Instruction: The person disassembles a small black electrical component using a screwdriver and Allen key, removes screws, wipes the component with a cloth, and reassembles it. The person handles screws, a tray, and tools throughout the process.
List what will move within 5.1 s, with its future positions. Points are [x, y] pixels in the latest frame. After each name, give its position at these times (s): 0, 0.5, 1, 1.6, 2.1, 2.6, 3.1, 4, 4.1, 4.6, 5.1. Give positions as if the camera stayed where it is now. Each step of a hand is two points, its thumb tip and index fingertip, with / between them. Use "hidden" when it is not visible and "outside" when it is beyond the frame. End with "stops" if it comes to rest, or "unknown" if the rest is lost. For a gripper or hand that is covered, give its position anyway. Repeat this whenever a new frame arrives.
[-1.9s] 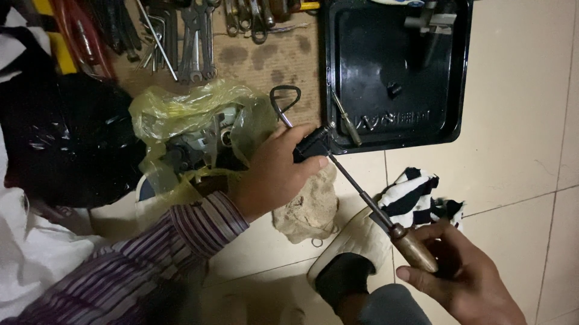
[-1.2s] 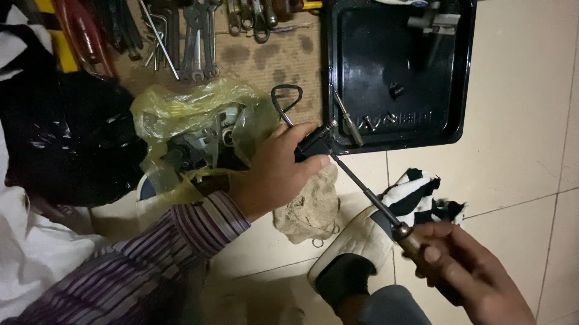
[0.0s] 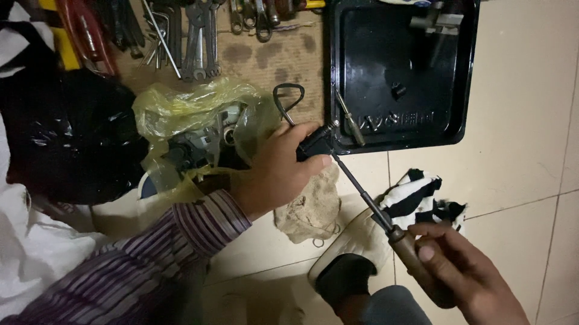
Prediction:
black component with attached cable: [315, 144] [315, 143] [319, 132] [312, 129] [311, 122] [317, 130] [317, 137] [314, 131] [316, 133] stops
wooden-handled screwdriver: [388, 227] [394, 226] [403, 227] [385, 231] [386, 226] [380, 231] [396, 221] [403, 209] [409, 209] [413, 208] [401, 221]
left hand: [329, 157]/[320, 127] [329, 158]/[321, 127] [328, 148]/[327, 110] [313, 114]/[314, 103] [321, 126]/[317, 100] [331, 142]/[326, 112] [334, 174]/[318, 105] [333, 169]/[317, 102] [337, 172]/[318, 102] stops
right hand: [406, 265]/[413, 243] [392, 237]/[391, 211] [439, 252]/[409, 227] [405, 271]/[398, 232] [399, 266]/[409, 236] [387, 275]/[397, 249] [422, 261]/[430, 233] [459, 244]/[462, 227] [456, 261]/[475, 227] [452, 251]/[480, 231] [417, 260]/[430, 241]

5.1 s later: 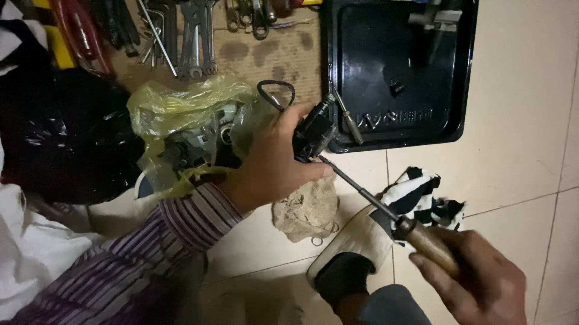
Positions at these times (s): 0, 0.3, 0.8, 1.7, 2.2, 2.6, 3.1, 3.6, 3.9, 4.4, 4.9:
black component with attached cable: [314, 133] [316, 140] [321, 142] [325, 144] [325, 142] [324, 140] [322, 140] [327, 142] [328, 140] [326, 140] [330, 131]
wooden-handled screwdriver: [397, 219] [387, 231] [392, 228] [387, 238] [391, 235] [389, 236] [387, 237] [390, 239] [391, 238] [390, 236] [396, 242]
left hand: [333, 172]/[316, 104] [332, 179]/[322, 114] [335, 185]/[323, 115] [340, 182]/[330, 122] [339, 177]/[331, 119] [338, 177]/[329, 117] [336, 175]/[330, 114] [339, 176]/[331, 117] [340, 174]/[334, 115] [337, 174]/[332, 113] [341, 174]/[337, 97]
right hand: [413, 259]/[426, 239] [393, 278]/[415, 251] [400, 265]/[421, 248] [403, 277]/[400, 256] [421, 263]/[407, 267] [416, 267]/[405, 261] [403, 270]/[400, 249] [411, 263]/[393, 257] [411, 271]/[409, 262] [401, 275]/[402, 250] [430, 258]/[409, 258]

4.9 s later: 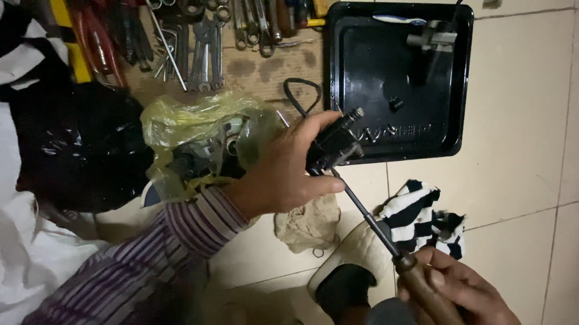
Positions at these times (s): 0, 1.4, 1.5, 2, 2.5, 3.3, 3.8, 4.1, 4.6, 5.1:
black component with attached cable: [333, 144] [331, 135] [331, 132] [327, 129] [322, 122] [269, 99] [274, 111] [286, 120] [308, 129] [322, 158]
wooden-handled screwdriver: [396, 254] [394, 247] [394, 247] [387, 247] [380, 243] [349, 183] [348, 181] [348, 181] hidden hidden
beige cloth rag: [308, 220] [308, 220] [308, 220] [308, 220] [308, 220] [308, 220] [315, 213] [342, 234] [437, 178] [518, 123]
left hand: [343, 186]/[339, 113] [330, 141]/[342, 113] [330, 138]/[341, 111] [327, 134]/[340, 109] [320, 127]/[332, 99] [252, 76]/[269, 86] [263, 92]/[277, 90] [281, 113]/[286, 101] [312, 140]/[316, 108] [328, 150]/[330, 115]
right hand: [430, 270]/[409, 269] [430, 266]/[416, 261] [430, 260]/[412, 259] [405, 287]/[400, 265] [409, 267]/[390, 268] [353, 206]/[360, 186] [307, 235]/[309, 204] [328, 227]/[326, 215] [377, 178]/[375, 162] [393, 111]/[377, 117]

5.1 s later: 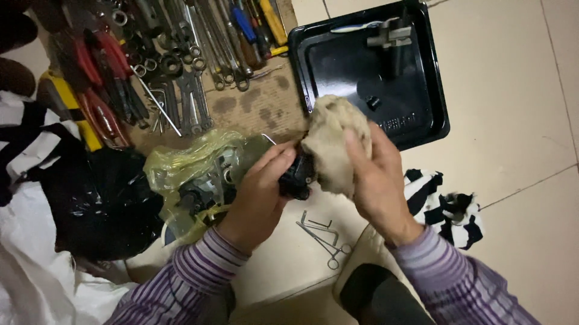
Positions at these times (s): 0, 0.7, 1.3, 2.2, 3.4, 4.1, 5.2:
black component with attached cable: [297, 173] [307, 176] [316, 178] [287, 182] [289, 170] [289, 169] [298, 178]
beige cloth rag: [336, 143] [313, 153] [344, 150] [326, 167] [315, 167] [323, 166] [332, 172]
left hand: [298, 166]/[298, 134] [305, 196]/[308, 170] [340, 197]/[318, 140] [287, 157]/[306, 165] [287, 147]/[299, 165] [287, 150]/[289, 172] [293, 142]/[315, 175]
right hand: [340, 122]/[333, 129] [323, 163]/[333, 135] [334, 155]/[332, 134] [339, 186]/[330, 182] [351, 172]/[336, 156] [331, 180]/[330, 157] [329, 162]/[330, 156]

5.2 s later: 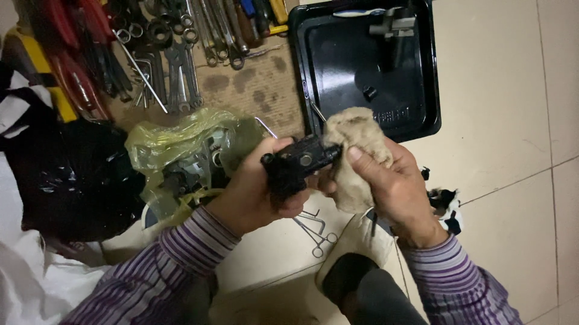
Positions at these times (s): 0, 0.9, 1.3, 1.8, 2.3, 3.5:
black component with attached cable: [297, 165] [302, 170] [289, 166] [286, 145] [301, 145] [315, 139]
beige cloth rag: [356, 157] [366, 158] [377, 163] [391, 168] [329, 159] [313, 209]
left hand: [294, 127]/[315, 163] [292, 134]/[313, 174] [278, 138]/[306, 180] [268, 124]/[320, 135] [319, 196]/[315, 137] [303, 132]/[325, 117]
right hand: [332, 149]/[332, 144] [345, 152]/[344, 142] [388, 151]/[374, 137] [399, 169]/[386, 145] [339, 171]/[332, 150] [324, 230]/[322, 201]

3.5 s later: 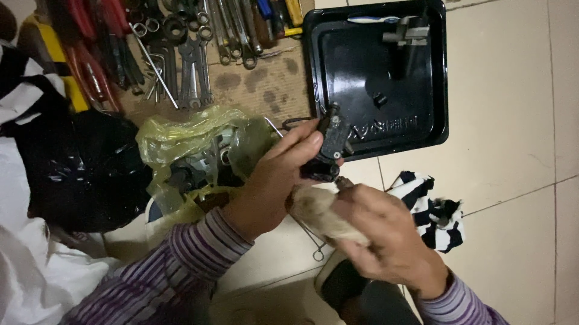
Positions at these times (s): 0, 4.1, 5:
black component with attached cable: [329, 144] [333, 177] [358, 177]
beige cloth rag: [323, 214] [349, 212] [349, 212]
left hand: [318, 138]/[340, 123] [345, 201]/[337, 145] [373, 202]/[355, 121]

